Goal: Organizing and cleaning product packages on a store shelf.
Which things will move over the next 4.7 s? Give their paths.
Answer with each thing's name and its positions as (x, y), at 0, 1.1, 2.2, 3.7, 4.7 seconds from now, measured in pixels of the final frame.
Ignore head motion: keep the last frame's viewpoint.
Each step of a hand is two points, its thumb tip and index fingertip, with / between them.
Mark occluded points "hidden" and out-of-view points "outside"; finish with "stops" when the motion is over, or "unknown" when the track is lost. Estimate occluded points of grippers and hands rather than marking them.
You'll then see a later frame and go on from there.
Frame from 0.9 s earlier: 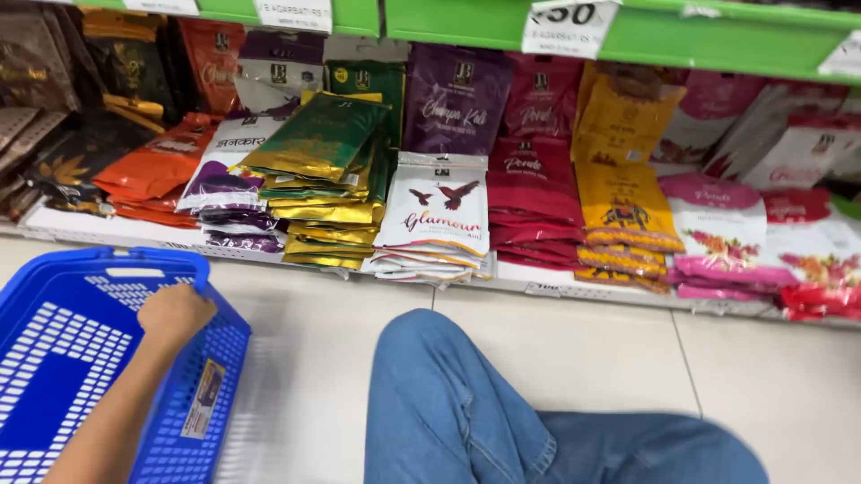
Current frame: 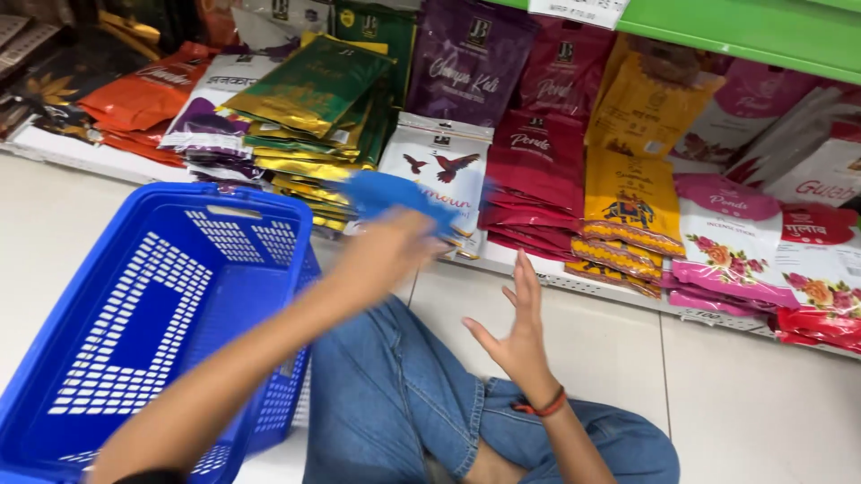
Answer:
blue cleaning cloth: (397, 202) (535, 352) stops
stack of white Glamour incense packets: (433, 181) (438, 186) (449, 224) (437, 256) (437, 261)
left hand: (438, 249)/(428, 228) (407, 206)/(401, 216) (430, 241)/(409, 239) (403, 260)/(374, 250) (412, 245)/(385, 243)
right hand: (474, 311)/(516, 260) (473, 223)/(470, 230) (488, 247)/(481, 255) (483, 265)/(471, 268) (469, 252)/(462, 257)

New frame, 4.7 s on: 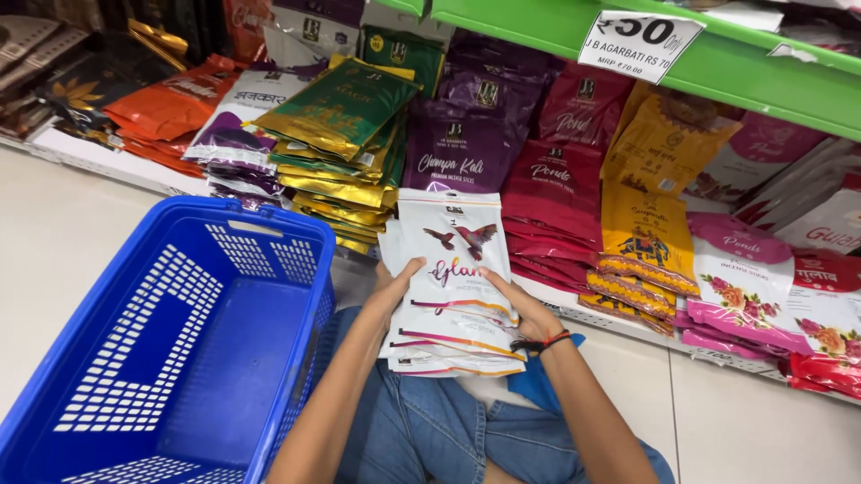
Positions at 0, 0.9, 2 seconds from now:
stack of white Glamour incense packets: (451, 280) (212, 341) (195, 371)
left hand: (423, 261)/(393, 257) (115, 359)/(98, 308) (136, 378)/(143, 358)
right hand: (482, 271)/(472, 276) (262, 357)/(272, 322) (186, 395)/(203, 381)

